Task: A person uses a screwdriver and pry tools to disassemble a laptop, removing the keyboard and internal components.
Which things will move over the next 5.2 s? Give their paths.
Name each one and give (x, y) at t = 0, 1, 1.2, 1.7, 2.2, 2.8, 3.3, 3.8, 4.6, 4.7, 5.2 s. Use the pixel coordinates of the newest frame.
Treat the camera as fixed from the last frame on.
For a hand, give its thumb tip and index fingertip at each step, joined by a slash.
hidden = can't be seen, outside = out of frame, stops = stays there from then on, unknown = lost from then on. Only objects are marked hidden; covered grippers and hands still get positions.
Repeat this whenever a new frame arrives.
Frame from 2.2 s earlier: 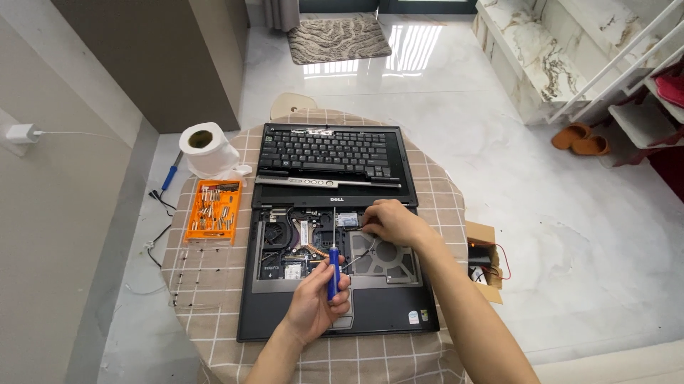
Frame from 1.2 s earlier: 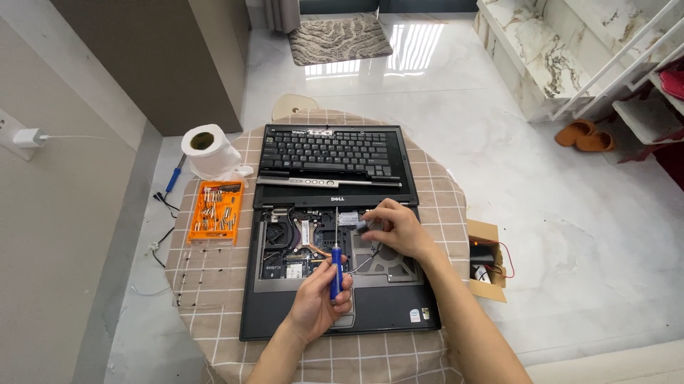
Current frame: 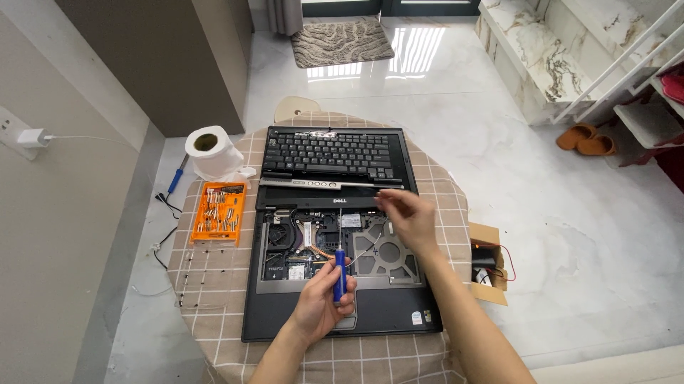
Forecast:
blue-handled screwdriver: (340, 263) (306, 253) (280, 245) (247, 241) (266, 237) (254, 239) (248, 239) (247, 247) (245, 251) stops
left hand: (339, 269)/(350, 262) (308, 263)/(310, 248) (284, 255)/(285, 242) (250, 251)/(252, 241) (272, 250)/(265, 239) (251, 245)/(241, 246) (244, 248)/(238, 242) (229, 249)/(234, 242) (221, 252)/(231, 246) (217, 253)/(229, 247) (216, 257)/(232, 252)
right hand: (382, 204)/(379, 194) (354, 274)/(353, 270) (354, 277)/(353, 273) (350, 273)/(372, 276) (354, 268)/(374, 273) (351, 259)/(365, 267) (296, 219)/(285, 212) (296, 212)/(290, 212) (293, 217)/(291, 219) (292, 219)/(294, 220) (301, 214)/(299, 216)

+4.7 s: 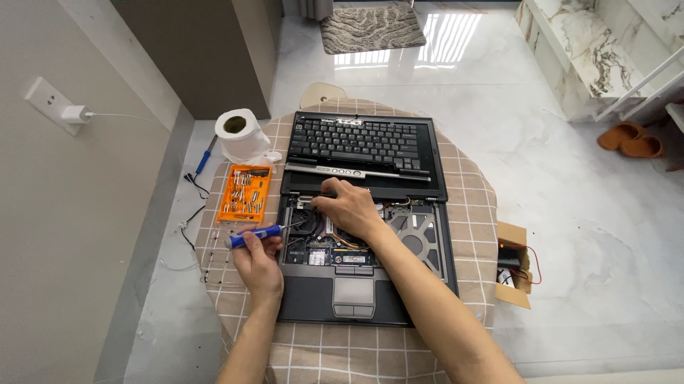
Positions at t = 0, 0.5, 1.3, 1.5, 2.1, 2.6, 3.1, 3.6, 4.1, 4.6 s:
blue-handled screwdriver: (268, 233) (269, 237) (271, 227) (271, 229) (271, 231) (255, 243) (254, 241) (296, 230) (304, 227) (299, 223)
left hand: (242, 232)/(254, 227) (241, 235)/(257, 232) (250, 229)/(256, 225) (248, 230)/(256, 226) (252, 228)/(258, 228) (257, 233)/(241, 235) (252, 231)/(242, 230) (301, 248)/(295, 241) (296, 239)/(295, 234) (309, 233)/(309, 235)
right hand: (316, 203)/(318, 205) (325, 199)/(322, 201) (319, 203)/(311, 202) (321, 203)/(317, 205) (324, 216)/(322, 216) (323, 221)/(319, 217) (319, 214)/(315, 213) (321, 224)/(318, 217) stops

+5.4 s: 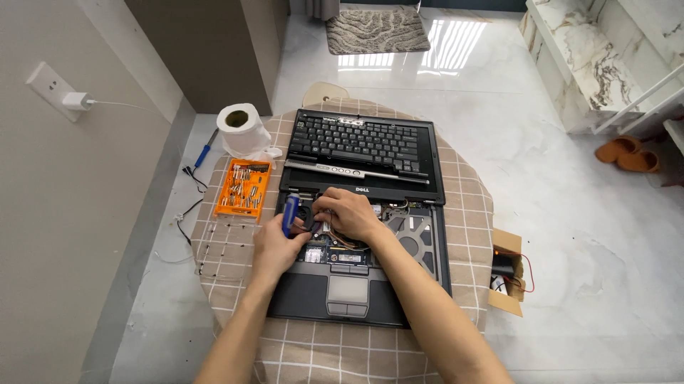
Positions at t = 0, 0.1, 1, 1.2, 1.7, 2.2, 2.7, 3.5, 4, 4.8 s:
black antenna wire bundle: (315, 225) (315, 225) (309, 220) (308, 219) (310, 219) (304, 216) (309, 222) (309, 216) (307, 218) (313, 213)
left hand: (309, 237)/(302, 226) (308, 234)/(303, 229) (308, 226)/(304, 223) (306, 227)/(302, 223) (306, 227)/(301, 226) (295, 223)/(291, 220) (306, 234)/(289, 220) (307, 232)/(300, 221) (303, 233)/(301, 230) (304, 241)/(299, 234)
right hand: (312, 217)/(319, 213) (313, 216)/(319, 215) (320, 231)/(317, 223) (321, 232)/(318, 222) (324, 222)/(312, 211) (322, 213)/(307, 202) (323, 211)/(314, 212) (309, 217)/(317, 213) (318, 214)/(319, 213) (336, 209)/(337, 198)

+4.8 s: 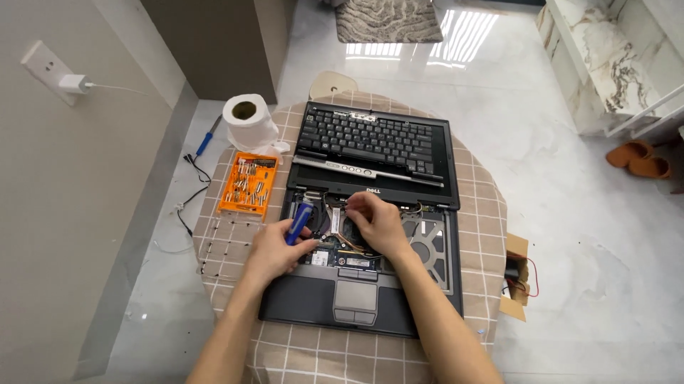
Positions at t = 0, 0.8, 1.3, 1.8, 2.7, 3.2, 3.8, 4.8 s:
blue-handled screwdriver: (298, 226) (349, 284) (348, 284) (340, 285) (338, 285) (332, 285) stops
gray display cable with blue-tabbed connector: hidden hidden hidden (388, 211) (427, 220) (471, 212) (472, 215) (425, 237)
black antenna wire bundle: (326, 219) (316, 215) (328, 204) (320, 224) (320, 224) (320, 224) (317, 191) (306, 196)
left hand: (313, 247)/(308, 238) (346, 283)/(349, 269) (343, 286)/(348, 271) (336, 265)/(336, 247) (360, 300)/(353, 277) (350, 276)/(346, 254) (323, 191)/(304, 155) (293, 174)/(260, 153)
right hand: (347, 212)/(348, 201) (321, 213)/(330, 214) (339, 190)/(342, 191) (391, 200)/(386, 198) (425, 216)/(421, 207) (442, 208)/(441, 210) (445, 204)/(448, 205) (429, 231)/(415, 220)

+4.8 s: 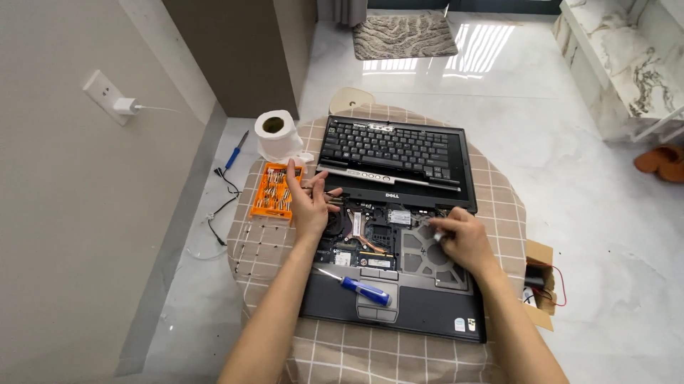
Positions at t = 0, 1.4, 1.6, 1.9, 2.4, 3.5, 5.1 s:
gray display cable with blue-tabbed connector: (439, 234) (415, 226) (415, 226) (415, 226) (415, 226) (415, 226) (417, 217)
left hand: (317, 180)/(288, 162) (316, 172)/(295, 158) (316, 172)/(298, 159) (320, 177)/(302, 161) (324, 184)/(288, 164) (348, 192)/(345, 184) unknown

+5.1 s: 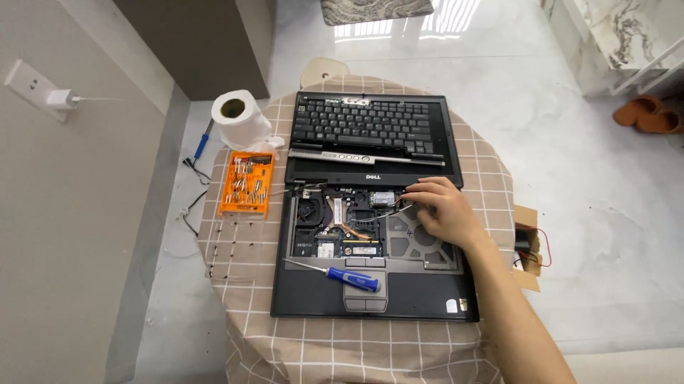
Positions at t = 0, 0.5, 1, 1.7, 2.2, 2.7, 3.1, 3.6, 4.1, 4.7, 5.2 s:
blue-handled screwdriver: (339, 275) (339, 275) (339, 275) (349, 265) stops
gray display cable with blue-tabbed connector: (401, 203) (399, 202) (400, 202) (445, 182) (466, 176) (462, 173) (464, 172) (394, 207) (395, 201) (451, 160) (387, 201)
black antenna wire bundle: (291, 190) (291, 190) (291, 190) (291, 190) (291, 190) (291, 190) (289, 188) (314, 206) hidden hidden (306, 194)
right hand: (423, 209)/(405, 199) (409, 199)/(407, 193) (415, 196)/(409, 191) (428, 182)/(431, 184) (443, 177)/(451, 172) (443, 177)/(449, 173) (444, 175)/(451, 173) (421, 193)/(418, 188) (424, 191)/(421, 185) (431, 180)/(436, 183) (440, 192)/(472, 162)

